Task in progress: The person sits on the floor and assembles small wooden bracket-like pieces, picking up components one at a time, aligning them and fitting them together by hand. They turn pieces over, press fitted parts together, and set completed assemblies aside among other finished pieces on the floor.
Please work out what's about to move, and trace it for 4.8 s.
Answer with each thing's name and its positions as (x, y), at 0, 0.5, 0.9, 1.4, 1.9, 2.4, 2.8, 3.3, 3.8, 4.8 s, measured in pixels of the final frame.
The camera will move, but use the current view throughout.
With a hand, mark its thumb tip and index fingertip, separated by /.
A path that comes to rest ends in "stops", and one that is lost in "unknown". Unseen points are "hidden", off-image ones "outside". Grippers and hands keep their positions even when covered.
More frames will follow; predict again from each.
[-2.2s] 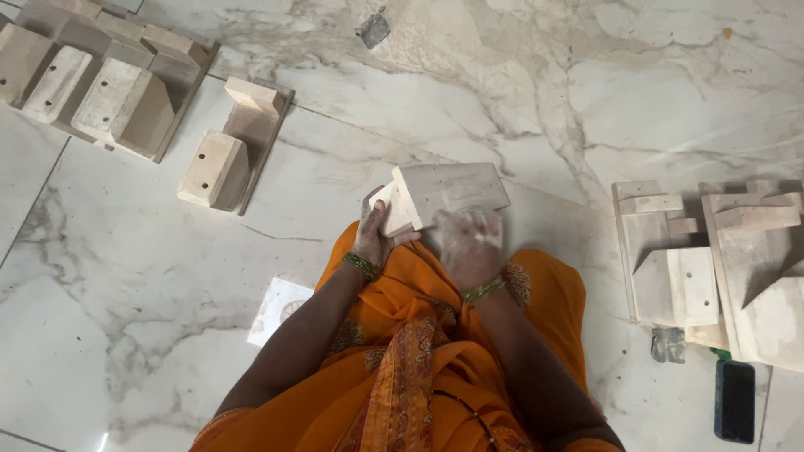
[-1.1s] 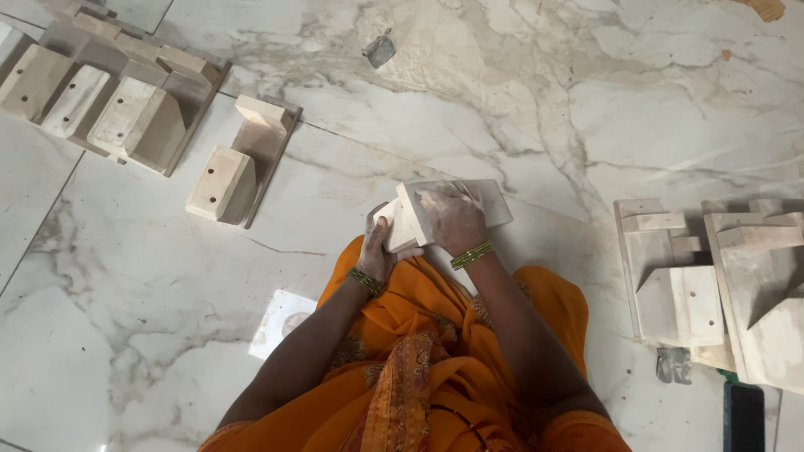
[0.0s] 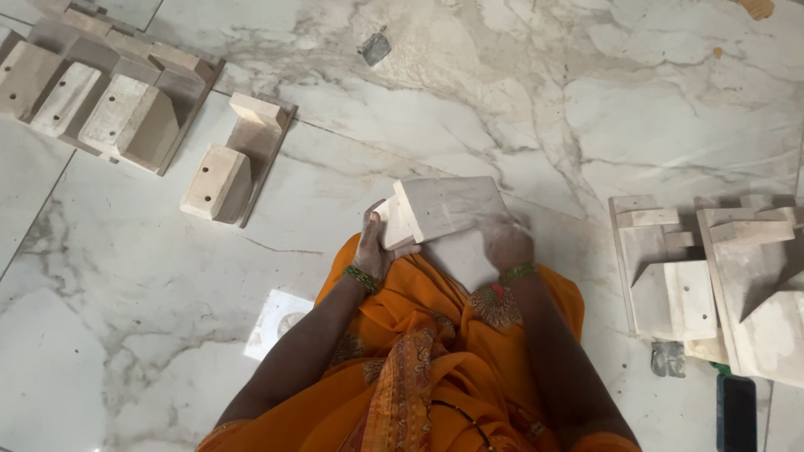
pale wooden bracket with wide block: (437, 210) (440, 208) (438, 205) (439, 197) (437, 199) (439, 200) (437, 202) (437, 202) (431, 205) (465, 196)
left hand: (373, 211)/(387, 202) (373, 209)/(388, 200) (373, 204)/(391, 195) (373, 200)/(391, 192) (372, 202)/(389, 194) (370, 206)/(387, 198) (369, 204)/(389, 195) (366, 205)/(387, 196) (365, 208)/(384, 198) (450, 229)/(425, 178)
right hand: (486, 223)/(481, 222) (462, 208)/(459, 195) (466, 195)/(460, 192) (471, 181)/(471, 175) (488, 178)/(488, 173) (420, 204)/(408, 196) (493, 193)/(504, 194) (503, 206)/(503, 209) (495, 208)/(497, 214) (519, 216)/(520, 215)

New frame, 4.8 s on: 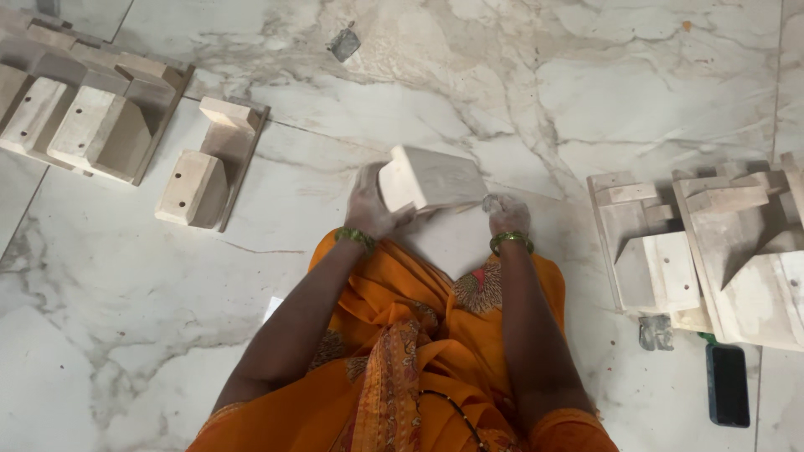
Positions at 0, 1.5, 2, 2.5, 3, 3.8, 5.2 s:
pale wooden bracket with wide block: (430, 180) (423, 202) (425, 201) (424, 202) (424, 200) (428, 200) (425, 208)
left hand: (418, 214)/(389, 165) (400, 236)/(372, 192) (399, 238)/(374, 194) (400, 239)/(372, 194) (400, 237)/(373, 194) (399, 238)/(376, 193) (399, 243)/(376, 197)
right hand: (492, 199)/(494, 198) (465, 197)/(471, 195) (478, 184)/(487, 185) (492, 203)/(506, 199) (475, 190)/(478, 186) (487, 179)/(494, 179) (493, 204)/(486, 199)

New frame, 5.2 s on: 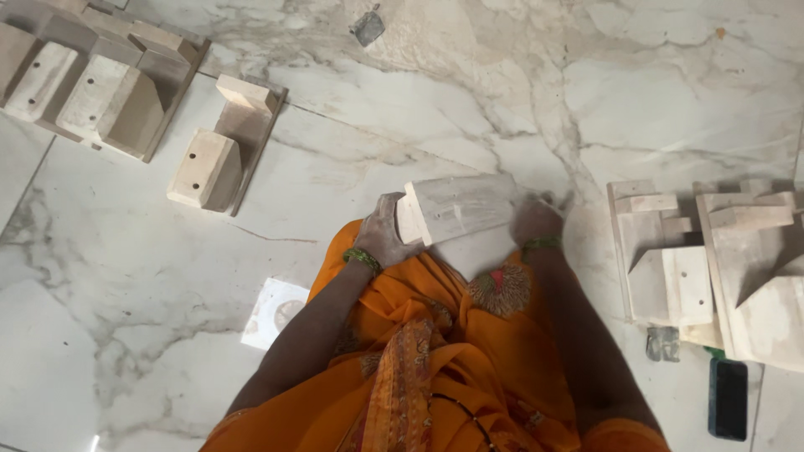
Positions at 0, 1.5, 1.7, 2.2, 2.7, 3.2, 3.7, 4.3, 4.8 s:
right hand: (519, 208)/(511, 202) (511, 188)/(513, 184) (521, 191)/(525, 193) (535, 209)/(542, 212) (472, 182)/(460, 180) (510, 196)/(525, 198) (449, 192)/(440, 188) (465, 228)/(465, 230) (485, 232)/(486, 228)

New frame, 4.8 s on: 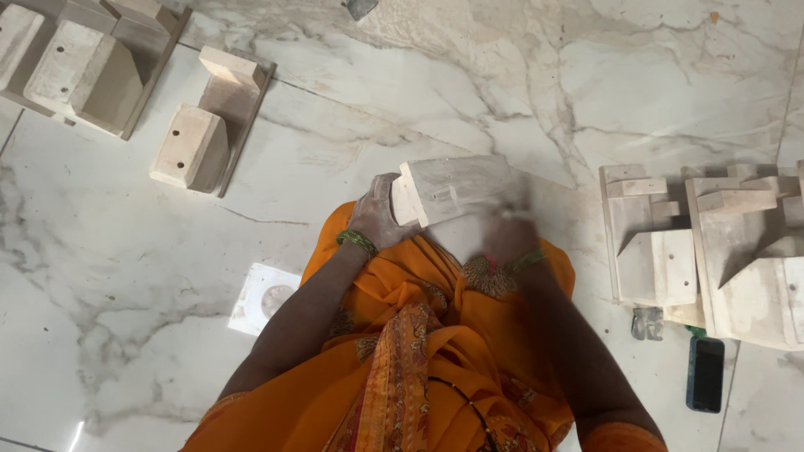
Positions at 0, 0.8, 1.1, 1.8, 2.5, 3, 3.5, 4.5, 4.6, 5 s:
pale wooden bracket with wide block: (451, 190) (450, 190) (452, 190) (451, 191) (462, 189) (542, 192) (622, 230) (618, 229) (622, 237) (669, 263)
small scrap of sandpaper: hidden hidden hidden hidden (541, 215) (603, 198) hidden hidden hidden hidden
left hand: (421, 227)/(398, 177) (421, 228)/(398, 177) (421, 228)/(399, 176) (420, 229)/(397, 177) (435, 226)/(406, 174) (526, 217)/(528, 163) (605, 260)/(666, 264) (591, 289)/(636, 270) (602, 298)/(627, 245) (676, 333)/(669, 252)
right hand: (483, 215)/(483, 210) (450, 157)/(444, 152) (515, 181)/(519, 183) (451, 213)/(440, 201) (541, 228)/(532, 220) (592, 209)/(606, 188) (645, 283)/(642, 270) (603, 277)/(645, 263) (607, 277)/(665, 267) (634, 298)/(713, 295)

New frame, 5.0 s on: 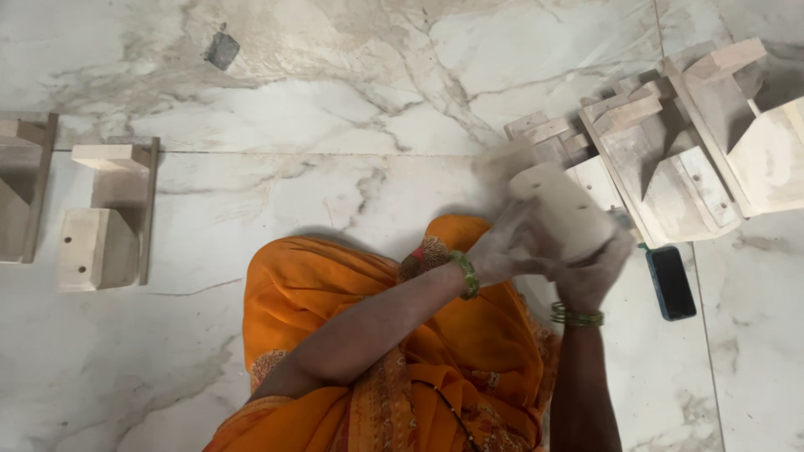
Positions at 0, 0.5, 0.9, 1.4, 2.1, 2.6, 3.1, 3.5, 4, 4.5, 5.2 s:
pale wooden bracket with wide block: (550, 201) (615, 179) (604, 184) (604, 176) stops
pale wooden bracket with narrow block: (108, 217) (108, 217) (108, 217) (108, 217) (123, 203) (311, 152) (365, 184) stops
small scrap of sandpaper: hidden hidden hidden hidden (517, 238) (379, 198) (376, 200) (364, 188) (366, 185) (357, 181) hidden
left hand: (555, 268)/(541, 191) (514, 277)/(518, 220) (470, 259)/(471, 223) (323, 198)/(308, 178) (134, 248)/(58, 217) (328, 204)/(278, 158) (369, 259)/(332, 197) (367, 258)/(334, 205) (348, 276)/(337, 227) (344, 267)/(342, 241) (343, 262)/(345, 240)
right hand: (535, 245)/(597, 216) (618, 229)/(679, 212) (596, 232)/(662, 229) (607, 228)/(637, 236) (524, 223)/(523, 220) (382, 205)/(376, 201) (379, 203)/(383, 198) (363, 191)/(364, 188) (365, 190)/(363, 185) (355, 183)/(356, 179) (334, 190)/(336, 190)

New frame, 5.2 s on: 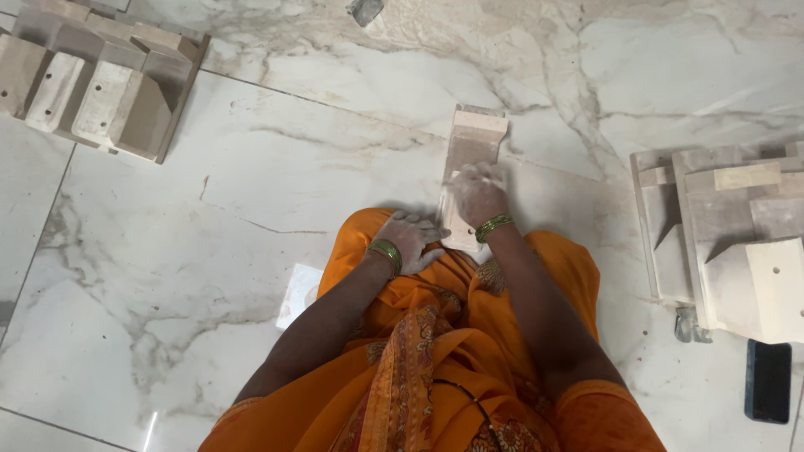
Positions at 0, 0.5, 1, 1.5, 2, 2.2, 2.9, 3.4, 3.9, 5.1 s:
left hand: (441, 254)/(446, 232) (440, 254)/(449, 228) (443, 263)/(448, 247) (439, 255)/(441, 228) (437, 255)/(435, 226) (436, 255)/(434, 225) (435, 252)/(434, 224) (435, 254)/(433, 227) (434, 253)/(436, 223) (434, 252)/(421, 242)
right hand: (449, 179)/(449, 178) (462, 191)/(464, 191) (490, 183)/(490, 182) (497, 176)/(503, 176) (485, 188)/(489, 190) (469, 208)/(468, 210) (456, 205)/(453, 206) (447, 209)/(447, 210) (465, 211)/(459, 213) (460, 197)/(458, 193)

